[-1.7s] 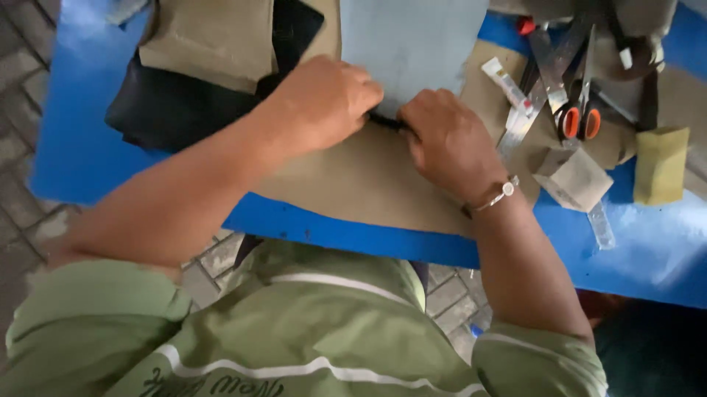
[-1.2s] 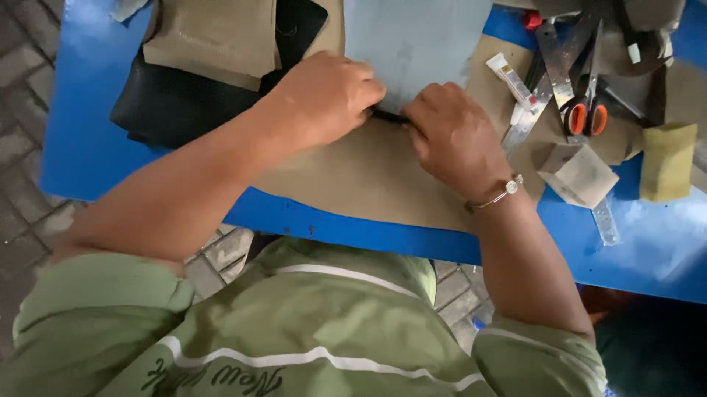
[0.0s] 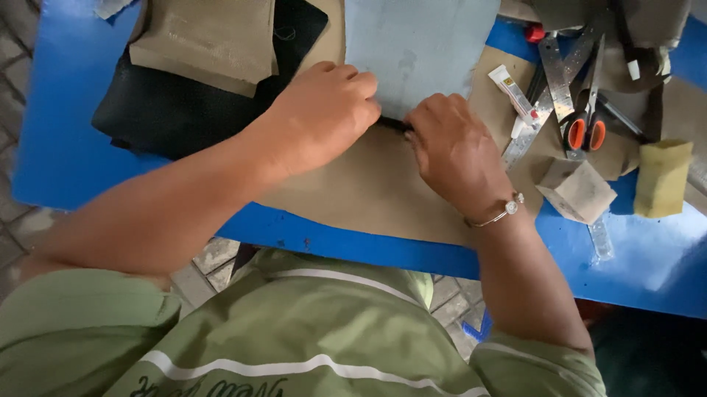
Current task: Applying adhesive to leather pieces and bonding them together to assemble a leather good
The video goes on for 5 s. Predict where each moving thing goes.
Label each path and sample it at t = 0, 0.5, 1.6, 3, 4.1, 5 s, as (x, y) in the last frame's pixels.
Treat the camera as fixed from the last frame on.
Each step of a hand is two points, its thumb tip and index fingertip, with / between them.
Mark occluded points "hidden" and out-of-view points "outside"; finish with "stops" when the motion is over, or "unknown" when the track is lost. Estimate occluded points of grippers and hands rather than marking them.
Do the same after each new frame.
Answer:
left hand: (336, 113)/(346, 126) (331, 109)/(345, 126) (334, 102)/(351, 112) (344, 109)/(353, 120) (319, 108)/(339, 128) (348, 104)/(369, 101)
right hand: (411, 132)/(413, 127) (431, 122)/(424, 136) (429, 118)/(418, 116) (425, 138)/(412, 136) (423, 130)/(423, 133) (423, 126)/(416, 121)

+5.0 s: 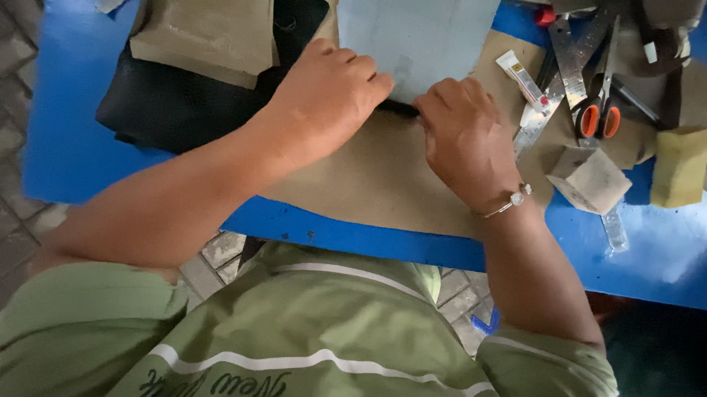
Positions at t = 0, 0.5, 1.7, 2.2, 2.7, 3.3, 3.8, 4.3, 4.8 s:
black leather sheet with grey backing: (414, 44) (416, 41) (418, 33) (418, 28) (417, 25) (415, 48) stops
left hand: (350, 94)/(371, 90) (340, 90)/(349, 107) (351, 82)/(360, 90) (358, 79)/(371, 75) (340, 70)/(364, 82) (331, 96)/(351, 111) (340, 95)/(348, 113) (335, 94)/(361, 101) (352, 96)/(358, 103)
right hand: (427, 115)/(420, 110) (425, 111)/(418, 106) (424, 104)/(419, 94) (427, 97)/(419, 72) (447, 106)/(426, 90) (447, 127)/(430, 130) (437, 124)/(428, 129) (439, 123)/(427, 129) (423, 116)/(427, 122)

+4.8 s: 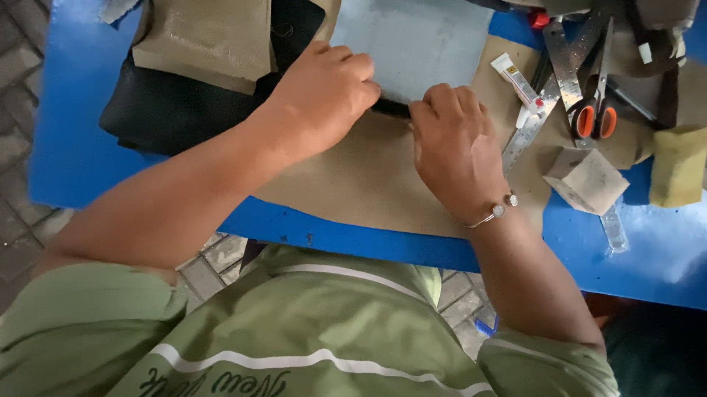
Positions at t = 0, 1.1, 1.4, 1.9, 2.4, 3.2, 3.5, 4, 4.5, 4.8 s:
black leather sheet with grey backing: (410, 53) (408, 38) (412, 35) (412, 25) (408, 21) (411, 16) (408, 33) (408, 45) (408, 37) (409, 34)
left hand: (350, 100)/(355, 107) (340, 90)/(358, 96) (339, 84)/(368, 79) (365, 102)/(377, 103) (377, 103)/(397, 65) (380, 81)/(409, 52) (374, 90)/(395, 79) (380, 125)/(400, 69) (388, 117)/(405, 65) (396, 123)/(407, 62)
right hand: (419, 119)/(423, 124) (427, 103)/(422, 101) (426, 104)/(419, 91) (421, 110)/(424, 88) (408, 110)/(415, 69) (438, 96)/(420, 55) (436, 101)/(414, 82) (418, 111)/(420, 65) (411, 114)/(413, 63) (411, 113)/(419, 57)

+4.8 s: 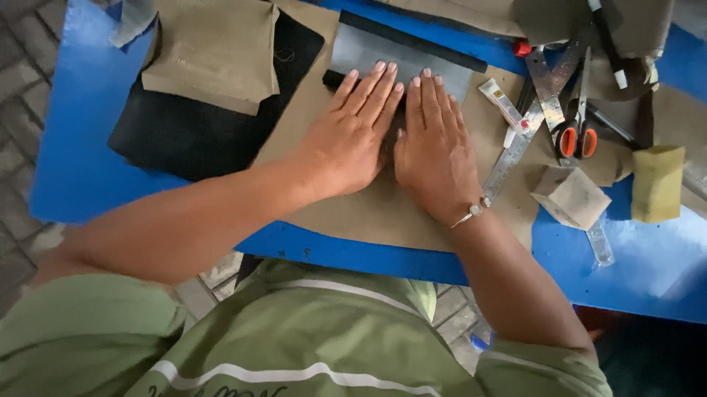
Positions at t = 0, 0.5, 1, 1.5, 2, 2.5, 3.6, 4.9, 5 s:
black leather sheet with grey backing: (403, 62) (406, 60) (402, 78) (400, 87) (403, 77) (401, 74) (404, 57) (388, 75) (389, 77)
left hand: (392, 143)/(402, 87) (388, 122)/(403, 66) (369, 106)/(391, 84) (381, 125)/(395, 104) (393, 125)/(399, 77) (382, 144)/(395, 85) (384, 115)/(391, 73) (408, 94)/(405, 37) (404, 99)/(404, 43)
right hand: (406, 133)/(412, 82) (404, 126)/(420, 78) (439, 118)/(415, 94) (428, 123)/(416, 100) (419, 121)/(409, 98) (425, 109)/(413, 75) (433, 86)/(416, 55) (432, 94)/(410, 56) (425, 92)/(403, 57)

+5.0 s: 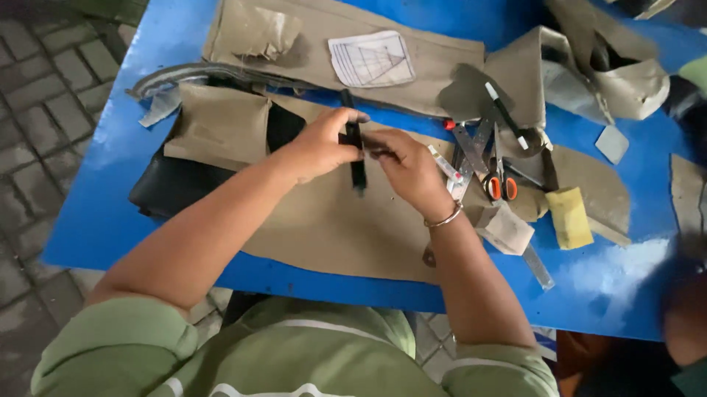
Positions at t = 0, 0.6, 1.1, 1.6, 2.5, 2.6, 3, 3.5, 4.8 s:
black leather sheet with grey backing: (355, 143) (364, 155) (360, 149) (387, 54) (357, 154) (357, 150) (359, 144) (361, 143) (355, 151)
left hand: (367, 158)/(364, 122) (354, 168)/(349, 150) (340, 149)/(339, 147) (349, 70)/(350, 75) (327, 214)/(324, 209) (331, 211)/(327, 205) (327, 215)/(325, 207) (326, 212)/(324, 207) (362, 84)/(361, 80)
right hand: (381, 152)/(363, 129) (372, 156)/(373, 148) (384, 156)/(386, 155) (414, 96)/(416, 92) (371, 152)/(371, 124) (367, 154)/(362, 131) (387, 110)/(374, 91) (387, 93)/(380, 89) (363, 101)/(370, 74)

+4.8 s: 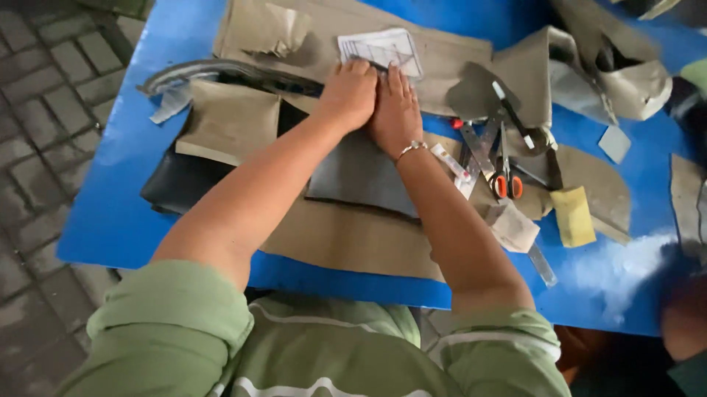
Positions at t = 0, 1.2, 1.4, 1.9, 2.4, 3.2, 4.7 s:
black leather sheet with grey backing: (365, 149) (365, 151) (374, 138) (376, 129) (373, 134) (371, 143) (372, 161)
left hand: (374, 82)/(372, 78) (370, 108)/(361, 76) (375, 125)/(366, 89) (372, 163)/(366, 122) (360, 200)/(355, 161) (350, 257)/(350, 208) (290, 185)/(343, 186)
right hand: (374, 100)/(381, 73) (382, 119)/(398, 93) (380, 134)/(398, 103) (375, 159)/(396, 128) (372, 190)/(394, 156) (365, 238)/(379, 193) (372, 243)/(380, 213)

